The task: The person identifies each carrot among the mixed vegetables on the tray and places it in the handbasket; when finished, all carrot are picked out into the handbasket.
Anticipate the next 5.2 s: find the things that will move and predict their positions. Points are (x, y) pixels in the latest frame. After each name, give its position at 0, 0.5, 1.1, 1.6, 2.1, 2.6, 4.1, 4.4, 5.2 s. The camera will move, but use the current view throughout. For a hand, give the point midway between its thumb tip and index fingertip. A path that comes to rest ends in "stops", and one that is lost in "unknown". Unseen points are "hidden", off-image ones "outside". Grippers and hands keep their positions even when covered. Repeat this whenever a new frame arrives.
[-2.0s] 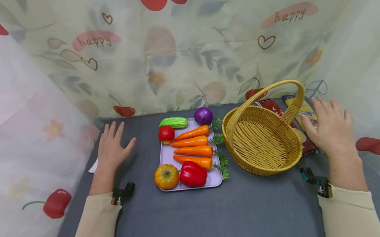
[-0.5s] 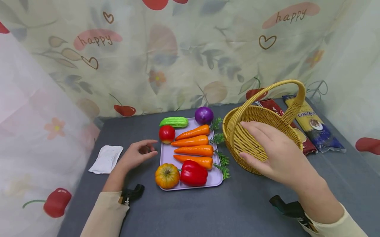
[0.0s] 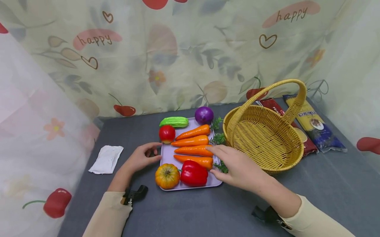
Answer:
orange carrot with green leaves: (197, 161) (196, 160) (196, 159) (198, 157) (201, 152) (223, 140) (289, 113) (279, 118) (266, 127)
right hand: (208, 159) (207, 162) (207, 161) (209, 157) (215, 155) (241, 143) (303, 117) (289, 121) (272, 127)

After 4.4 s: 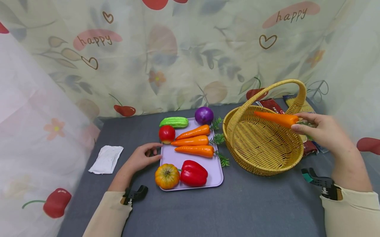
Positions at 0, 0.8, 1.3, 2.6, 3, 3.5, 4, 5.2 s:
orange carrot with green leaves: (278, 118) (266, 127) (264, 132) (264, 135) stops
orange carrot with green leaves: (197, 151) (197, 151) (197, 151) (197, 151) (197, 151) (197, 151) (197, 151) (201, 157)
right hand: (289, 121) (272, 127) (270, 139) (269, 126) (261, 134) (230, 150) (209, 156) (210, 162)

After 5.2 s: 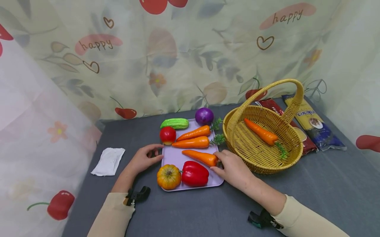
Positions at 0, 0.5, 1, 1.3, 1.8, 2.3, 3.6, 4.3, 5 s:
orange carrot with green leaves: (202, 157) (201, 152) (214, 141) (231, 132) (278, 113) (312, 106) (269, 125) (260, 134) (256, 133)
right hand: (211, 162) (213, 157) (228, 149) (247, 141) (294, 122) (326, 112) (274, 127) (265, 142) (269, 122)

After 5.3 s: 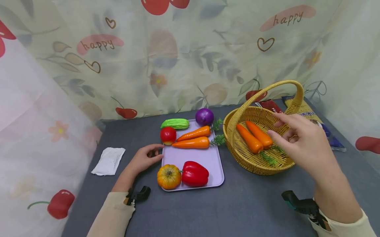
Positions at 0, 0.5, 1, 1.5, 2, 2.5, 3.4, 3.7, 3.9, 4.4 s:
orange carrot with green leaves: (194, 143) (194, 143) (194, 143) (193, 143) (195, 150) (197, 151) (235, 129) (267, 121) (292, 120) (297, 115)
right hand: (267, 126) (235, 139) (206, 145) (203, 145) (206, 149) (205, 154) (251, 140) (282, 132) (307, 127) (308, 122)

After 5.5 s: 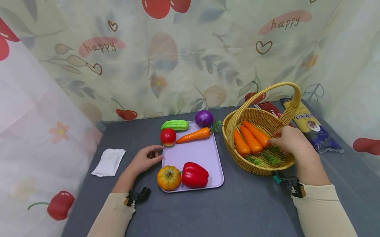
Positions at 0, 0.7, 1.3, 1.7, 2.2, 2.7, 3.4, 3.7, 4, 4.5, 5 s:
orange carrot with green leaves: (196, 135) (196, 135) (196, 135) (196, 135) (196, 135) (195, 136) (195, 137) (196, 141) (195, 146) (198, 154) (198, 152)
right hand: (266, 140) (277, 119) (260, 123) (226, 131) (202, 132) (201, 133) (206, 133) (208, 138) (207, 148) (209, 161) (206, 157)

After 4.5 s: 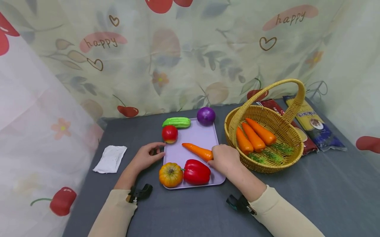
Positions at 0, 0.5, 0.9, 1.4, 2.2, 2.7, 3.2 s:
orange carrot with green leaves: (200, 152) (200, 149) (198, 139) (214, 133) (278, 116) (306, 115) (302, 115)
right hand: (211, 159) (208, 155) (211, 146) (230, 142) (291, 130) (321, 128) (316, 127)

